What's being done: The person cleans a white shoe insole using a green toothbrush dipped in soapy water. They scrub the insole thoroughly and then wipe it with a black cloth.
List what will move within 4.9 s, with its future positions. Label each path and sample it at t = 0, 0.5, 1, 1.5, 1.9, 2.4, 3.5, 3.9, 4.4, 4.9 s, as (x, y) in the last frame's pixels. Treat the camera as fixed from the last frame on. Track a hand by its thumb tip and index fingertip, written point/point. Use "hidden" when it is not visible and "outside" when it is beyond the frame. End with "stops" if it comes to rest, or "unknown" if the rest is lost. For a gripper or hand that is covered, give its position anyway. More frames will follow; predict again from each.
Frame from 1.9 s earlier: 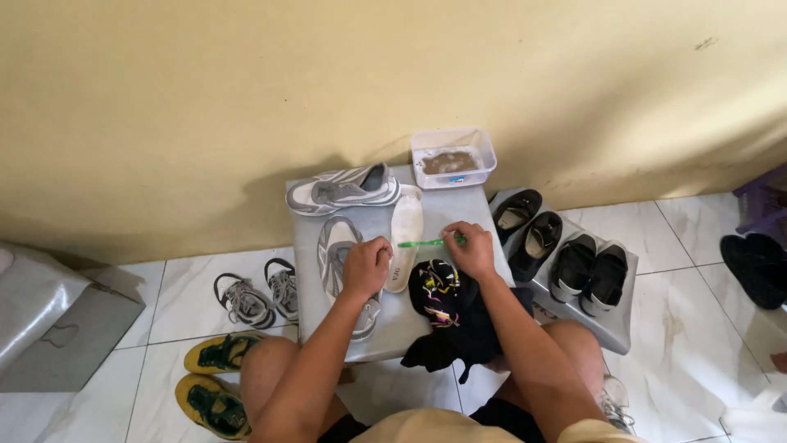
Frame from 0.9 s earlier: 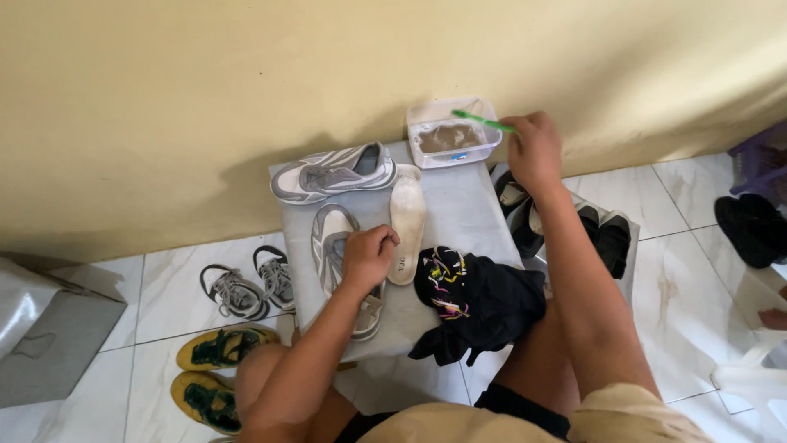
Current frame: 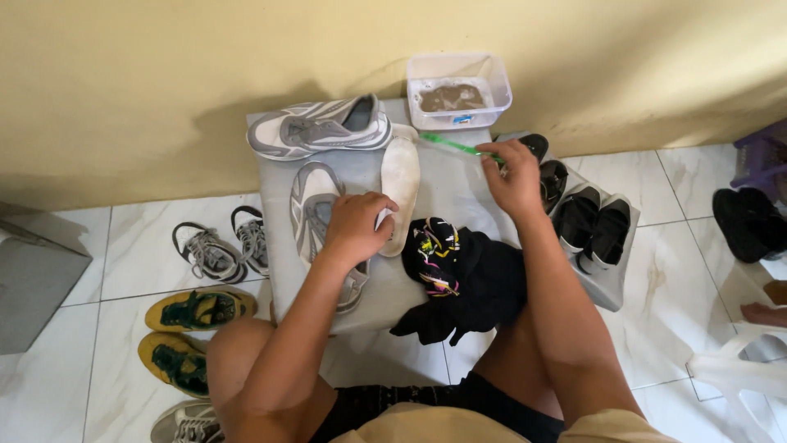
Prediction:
green toothbrush: (460, 146) (431, 159) (450, 108) (492, 100) (484, 94) stops
white shoe insole: (398, 194) (400, 192) (401, 192) (400, 193) (399, 191) (400, 190) (401, 167) (397, 179) (392, 194) (399, 177)
black cloth with colorful print: (465, 278) (465, 278) (465, 278) (465, 278) (465, 278) (465, 278) (449, 232) (444, 217) (442, 216) (457, 243)
left hand: (390, 218)/(395, 211) (395, 217)/(397, 212) (394, 217)/(398, 212) (393, 217)/(397, 213) (392, 219)/(397, 212) (398, 218)/(402, 212) (395, 239)/(387, 242) (397, 242)/(391, 247) stops
right hand: (485, 157)/(477, 146) (454, 163)/(447, 159) (485, 135)/(475, 120) (520, 106)/(523, 96) (519, 103)/(524, 88) (482, 144)/(479, 144) (394, 204)/(381, 184) (399, 166)/(398, 150) (406, 154)/(410, 142) (408, 207)/(405, 196)

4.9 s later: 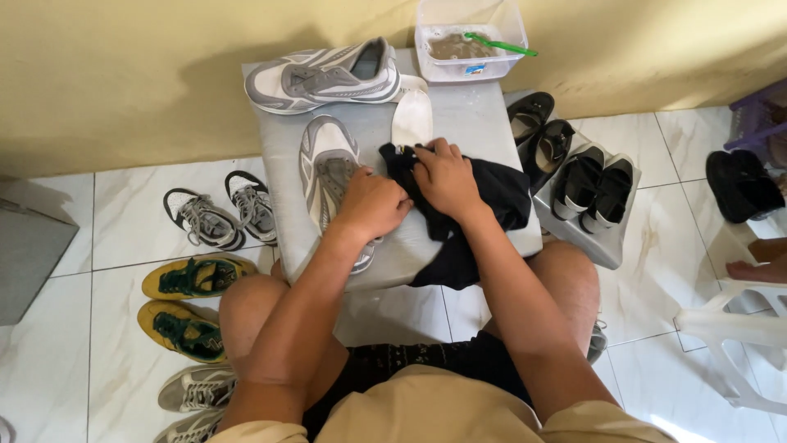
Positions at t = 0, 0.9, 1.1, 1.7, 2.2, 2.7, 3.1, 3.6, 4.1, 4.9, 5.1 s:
green toothbrush: (502, 46) (502, 46) (502, 46) (502, 46) (502, 46) (502, 46) (502, 46) (504, 43) (505, 58) (494, 66) (493, 79)
white shoe insole: (411, 133) (401, 147) (410, 124) (403, 144) (411, 134) (416, 138) (414, 140) (429, 130) (356, 118) (378, 109) (389, 106)
black cloth with colorful print: (467, 203) (461, 184) (466, 195) (465, 182) (478, 197) (480, 216) (479, 209) stops
left hand: (408, 203)/(400, 209) (409, 202)/(404, 207) (408, 202)/(404, 207) (408, 204)/(402, 210) (409, 203)/(404, 206) (403, 166)/(409, 163) (406, 170)/(410, 153) (410, 161)/(417, 143) (373, 143)/(339, 106) (350, 111)/(351, 111) (377, 125)/(348, 103)
right hand: (419, 166)/(415, 155) (418, 127)/(415, 111) (416, 156)/(411, 143) (422, 121)/(418, 105) (424, 170)/(415, 157) (440, 159)/(432, 166) (521, 62)/(547, 36) (534, 56)/(534, 54) (542, 72)/(553, 82) (513, 94)/(519, 94) (502, 109)/(504, 93)

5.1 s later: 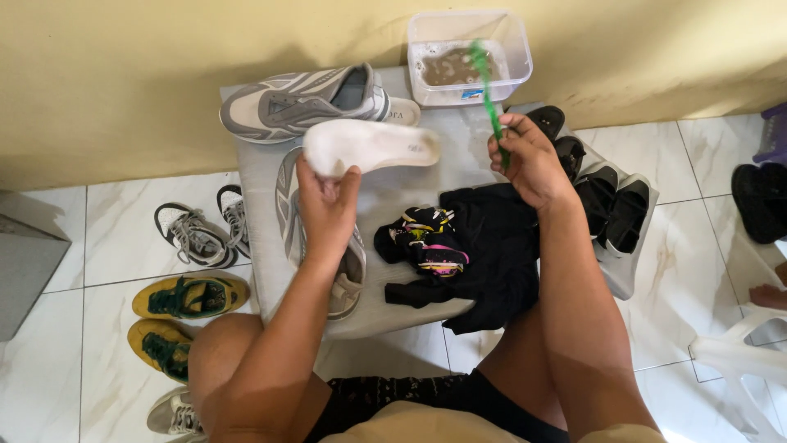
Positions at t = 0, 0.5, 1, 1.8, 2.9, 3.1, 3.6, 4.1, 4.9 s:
green toothbrush: (491, 107) (456, 146) (448, 158) (435, 158) (445, 155) (480, 130) (483, 137) (483, 146) (476, 139)
white shoe insole: (369, 145) (388, 159) (415, 170) stops
left hand: (355, 167)/(323, 142) (379, 178)/(325, 128) (401, 209)/(392, 204) (391, 217)/(393, 213) stops
right hand: (499, 142)/(502, 124) (483, 147)/(484, 151) (476, 158)/(479, 159) (460, 153)/(467, 154) (473, 151)/(479, 150) (503, 135)/(512, 141) (511, 138)/(518, 143) (516, 145)/(517, 150) (502, 140)/(507, 143)

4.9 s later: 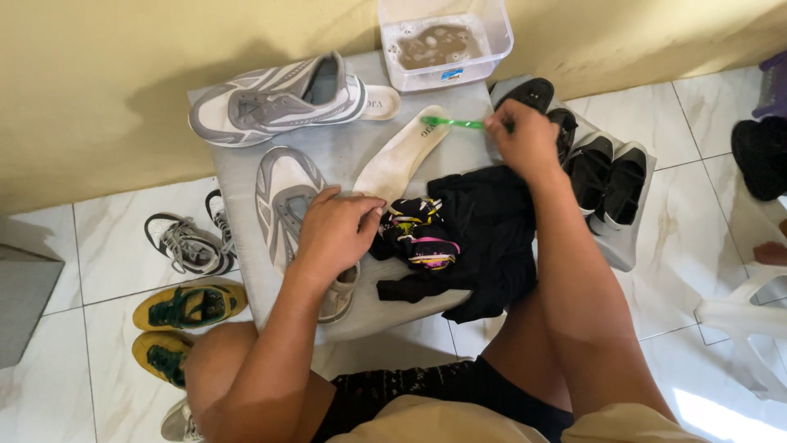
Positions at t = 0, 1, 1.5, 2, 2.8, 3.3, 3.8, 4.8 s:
right hand: (489, 122)/(494, 125) (481, 123)/(489, 123) (481, 124)/(489, 126) (478, 127)/(487, 131) (487, 122)/(503, 129) (481, 112)/(499, 122) (491, 106)/(507, 116) (496, 123)/(517, 134)

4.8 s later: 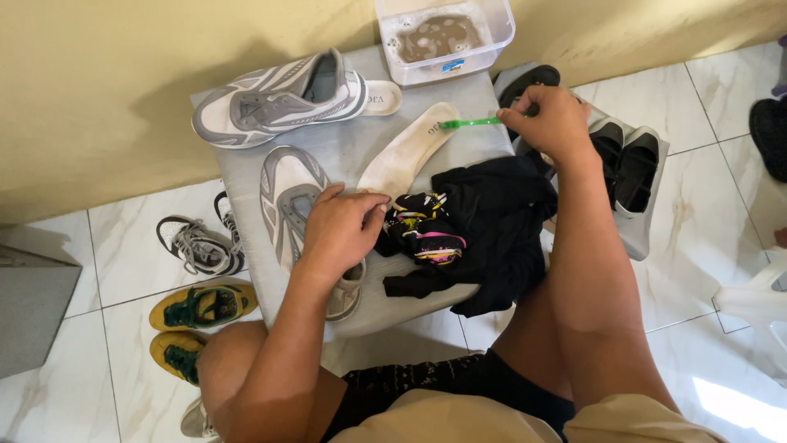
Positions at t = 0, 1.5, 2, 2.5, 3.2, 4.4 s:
green toothbrush: (477, 122) (439, 145) (436, 139) (445, 131) (438, 131) (434, 128)
left hand: (378, 206)/(388, 200) (392, 201)/(403, 177) (396, 198)/(399, 172) (399, 195)/(399, 162) (403, 192)/(401, 158) (397, 200)/(387, 164)
right hand: (499, 113)/(521, 123) (471, 159)/(448, 151) (465, 160)/(441, 144) (471, 152)/(452, 135) (457, 152)/(447, 138) (460, 149)/(446, 135)

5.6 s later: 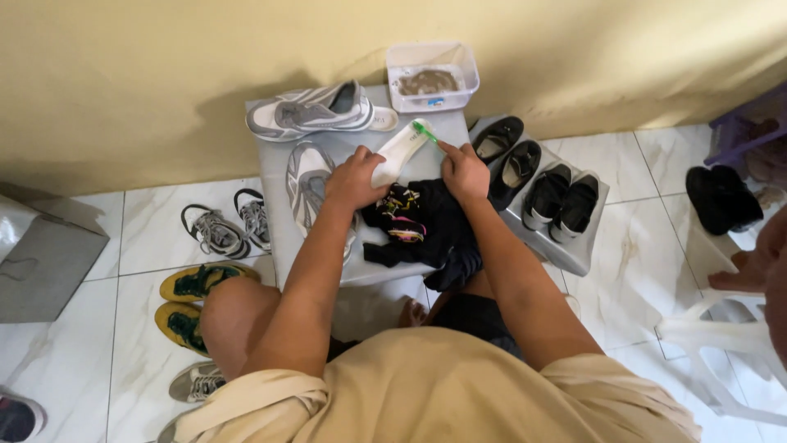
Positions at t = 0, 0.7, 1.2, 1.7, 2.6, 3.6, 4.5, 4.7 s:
green toothbrush: (434, 138) (418, 147) (433, 138) (427, 143) stops
right hand: (449, 158)/(440, 144) (440, 164)/(426, 152) (451, 159)/(440, 144) (444, 161)/(433, 149) stops

